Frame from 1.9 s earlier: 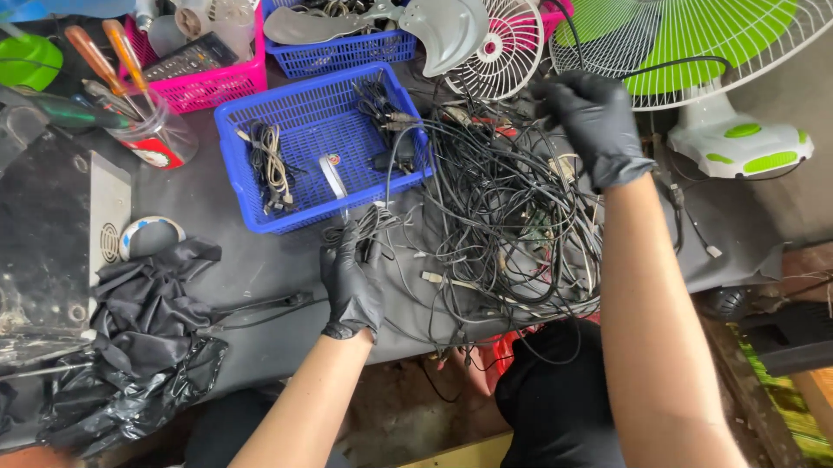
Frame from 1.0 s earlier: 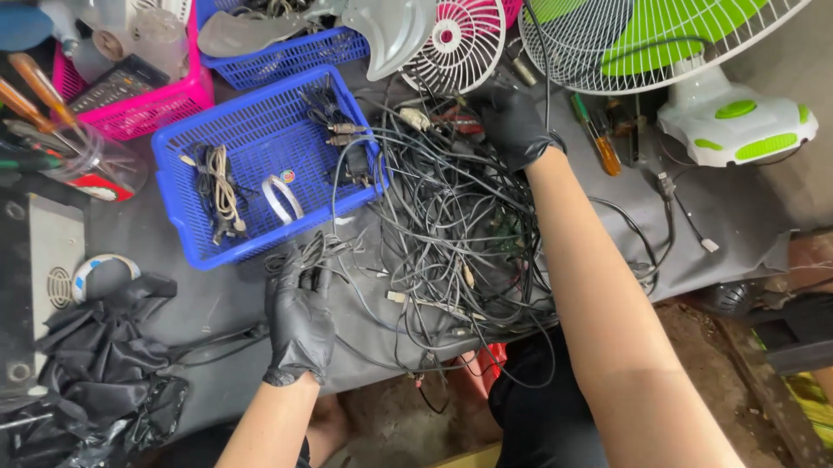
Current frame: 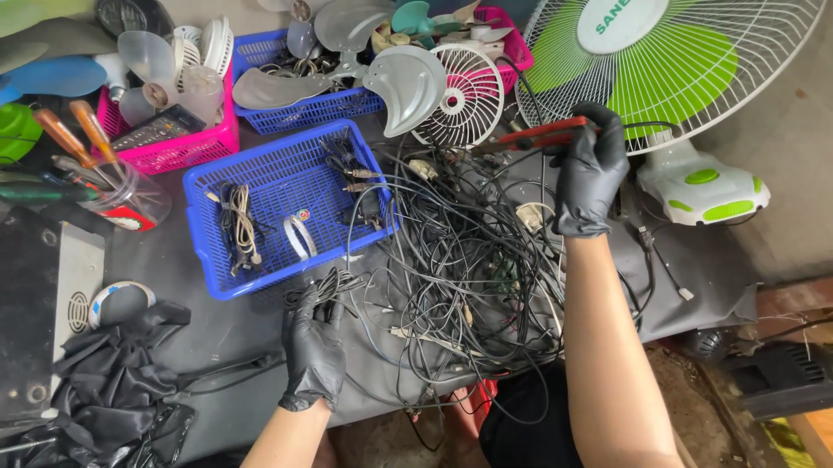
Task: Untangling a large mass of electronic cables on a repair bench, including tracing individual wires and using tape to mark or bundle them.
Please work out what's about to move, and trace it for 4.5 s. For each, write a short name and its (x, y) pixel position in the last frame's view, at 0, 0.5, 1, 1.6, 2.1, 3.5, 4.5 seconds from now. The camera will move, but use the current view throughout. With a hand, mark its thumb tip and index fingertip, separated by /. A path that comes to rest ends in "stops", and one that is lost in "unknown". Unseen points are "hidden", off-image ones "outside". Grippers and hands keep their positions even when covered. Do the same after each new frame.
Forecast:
red utility knife: (536, 134) (443, 162) (361, 257) (361, 261) (372, 261) (531, 153) (517, 200)
coiled grey cable bundle: (327, 287) (322, 290) (311, 290) (314, 292) (315, 292) (301, 287) (323, 287)
left hand: (316, 294)/(306, 285) (311, 287)/(301, 285) (311, 290)/(300, 292) (314, 290)/(302, 291) (318, 289)/(305, 290) (296, 299)/(292, 290) (352, 285)/(319, 261)
right hand: (582, 131)/(573, 117) (470, 205)/(449, 158) (382, 256)/(362, 253) (348, 269)/(356, 258) (360, 271)/(366, 265) (534, 167)/(532, 166) (357, 272)/(353, 266)

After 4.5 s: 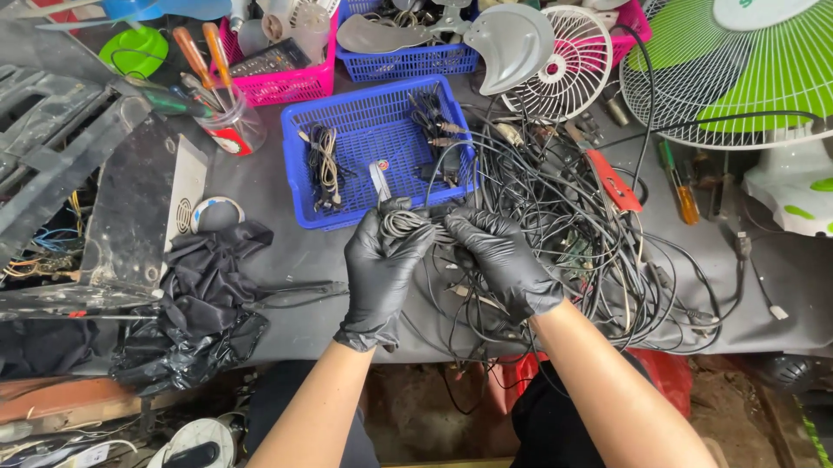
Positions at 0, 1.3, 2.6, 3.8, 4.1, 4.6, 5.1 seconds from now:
coiled grey cable bundle: (414, 225) (422, 208) (320, 141) (311, 145) stops
tangled mass of cables: (553, 227) (553, 227) (553, 227) (528, 231) (537, 231) (531, 238) (538, 235)
left hand: (433, 232)/(406, 205) (335, 198)/(351, 180) (257, 185)/(286, 191) (284, 174)/(276, 174) (327, 203)/(327, 191) (429, 255)/(422, 249) (441, 239)/(441, 230)
right hand: (443, 220)/(438, 215) (447, 210)/(429, 224) (310, 138)/(332, 140) (530, 154)/(522, 150) (602, 171)/(599, 170) (580, 187)/(574, 179) (534, 193)/(532, 177)

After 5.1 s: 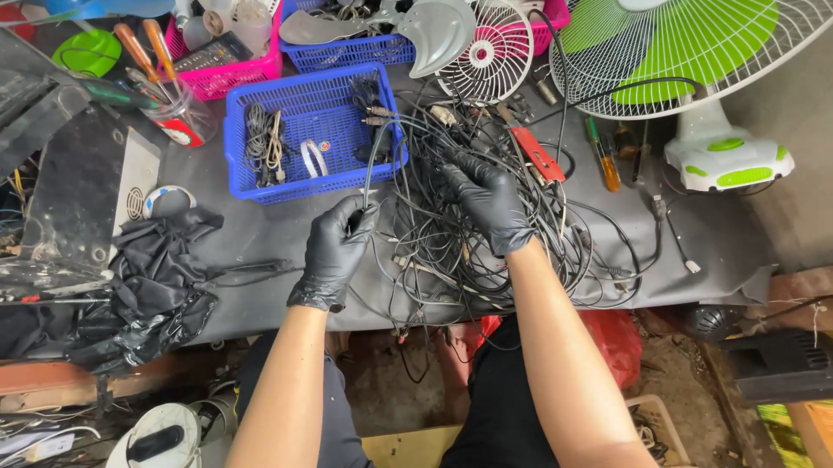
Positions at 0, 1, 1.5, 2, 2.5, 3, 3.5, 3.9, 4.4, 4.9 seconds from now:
tangled mass of cables: (471, 208) (466, 206) (474, 206) (474, 204) (476, 198) (485, 196) (485, 180) (489, 180) (492, 184) (488, 189)
grey RCA cable with red and yellow plugs: hidden hidden (412, 318) (426, 311) (395, 310) (415, 293) (451, 180) (483, 141) (431, 208) (415, 282)
thin dark grey cable: (376, 143) (357, 148) (374, 141) (373, 118) (356, 129) (350, 129) stops
left hand: (374, 212)/(373, 204) (360, 243)/(358, 250) (410, 276)/(407, 281) (393, 212)/(391, 209) (379, 217)/(372, 192) (365, 202)/(347, 185) (367, 204)/(364, 193) (400, 262)/(396, 197) (304, 211)/(291, 180) (348, 246)/(338, 204)
right hand: (452, 163)/(453, 150) (549, 130)/(548, 113) (419, 312)/(424, 312) (416, 313)/(433, 311) (405, 279)/(413, 269) (423, 235)/(422, 241) (509, 147)/(502, 154) (543, 120)/(537, 123) (488, 165)/(477, 166) (455, 179)/(447, 188)

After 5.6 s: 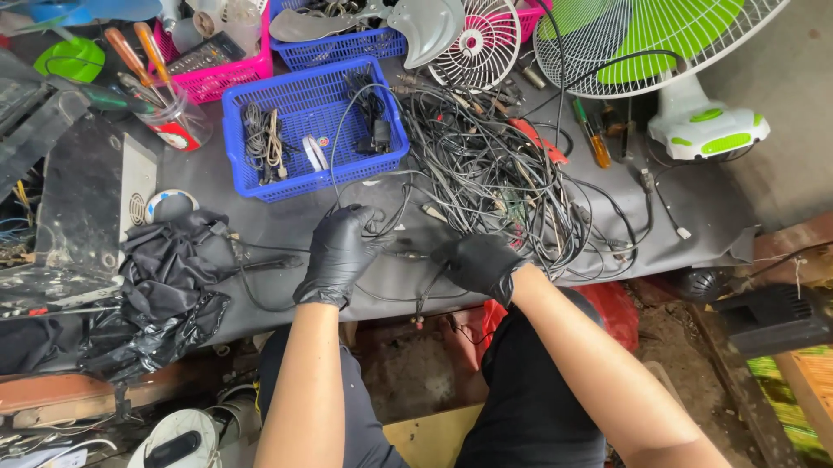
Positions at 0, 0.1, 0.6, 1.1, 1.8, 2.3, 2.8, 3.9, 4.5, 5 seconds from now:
grey RCA cable with red and yellow plugs: (429, 283) (427, 281) (429, 207) (589, 97) (401, 138) (375, 136) (238, 234) (284, 252) (285, 240) (269, 207)
small green circuit board: (517, 214) (517, 214) hidden hidden hidden hidden hidden hidden hidden (405, 243)
left hand: (388, 237)/(385, 226) (399, 232)/(388, 214) (402, 233)/(396, 207) (413, 238)/(412, 222) (420, 217)/(415, 211) (391, 200)/(398, 206) (284, 214)/(310, 234) (428, 222)/(415, 203) (370, 213)/(369, 225) (329, 219)/(315, 242)
right hand: (443, 267)/(439, 257) (439, 268)/(442, 261) (456, 203)/(451, 209) (508, 109)/(504, 119) (394, 173)/(389, 175) (424, 203)/(408, 195) (445, 210)/(441, 203) (432, 224)/(427, 220) (469, 209)/(459, 187) (474, 181)/(472, 158)

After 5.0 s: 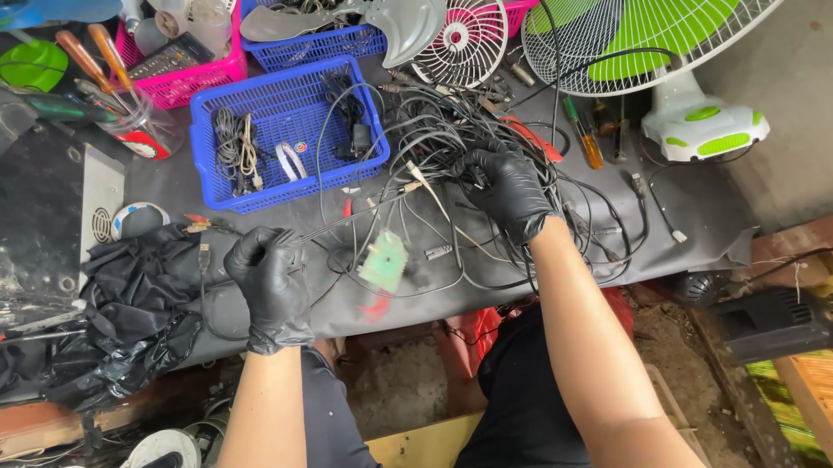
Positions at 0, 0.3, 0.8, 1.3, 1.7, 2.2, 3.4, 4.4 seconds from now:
tangled mass of cables: (475, 175) (475, 175) (480, 176) (483, 175) (472, 181) (480, 180) (467, 152) (468, 173)
grey RCA cable with red and yellow plugs: (228, 231) (229, 231) (249, 237) (249, 237) (249, 237) (249, 237) (392, 213) (287, 212)
small green circuit board: (384, 261) (345, 251) stops
left hand: (300, 238)/(286, 264) (312, 233)/(304, 255) (380, 253)/(375, 257) (410, 289)/(402, 296) (416, 274)/(401, 263) (421, 220)/(412, 217) (388, 237)/(391, 234) (185, 204)/(203, 237)
right hand: (459, 189)/(457, 165) (453, 193)/(446, 173) (442, 191)/(434, 184) (415, 225)/(407, 220) (489, 153)/(483, 141) (461, 196)/(460, 184) (436, 164)/(375, 175) (454, 164)/(441, 163)

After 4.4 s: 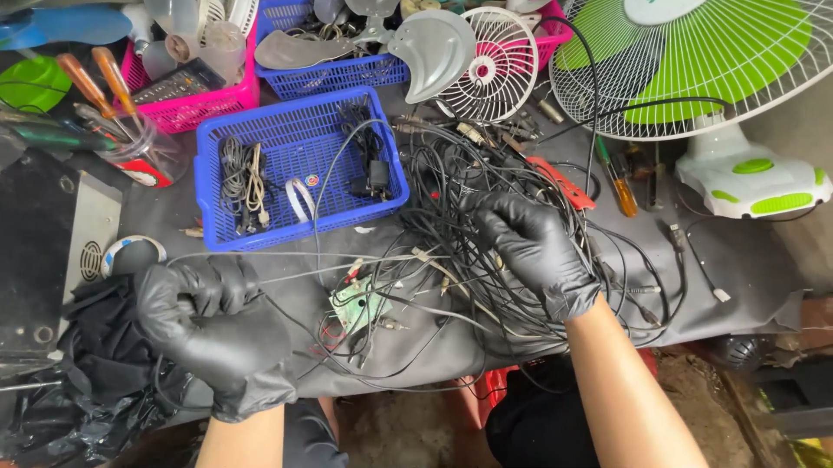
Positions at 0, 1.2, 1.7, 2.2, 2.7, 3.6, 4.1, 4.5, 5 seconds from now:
grey RCA cable with red and yellow plugs: (293, 276) (399, 280) (311, 273) (210, 301) (218, 356) (229, 437) (345, 421) (375, 405) (407, 431)
left hand: (173, 278)/(193, 311) (405, 289)/(392, 257) (214, 252)/(236, 299) (72, 264)/(147, 322) unknown
right hand: (482, 220)/(467, 218) (425, 253)/(423, 259) (453, 269)/(435, 242) (493, 212)/(487, 197) (505, 170)/(507, 164) (475, 258)/(453, 253) (429, 259)/(410, 245) (438, 250)/(429, 239) (430, 290)/(418, 250)

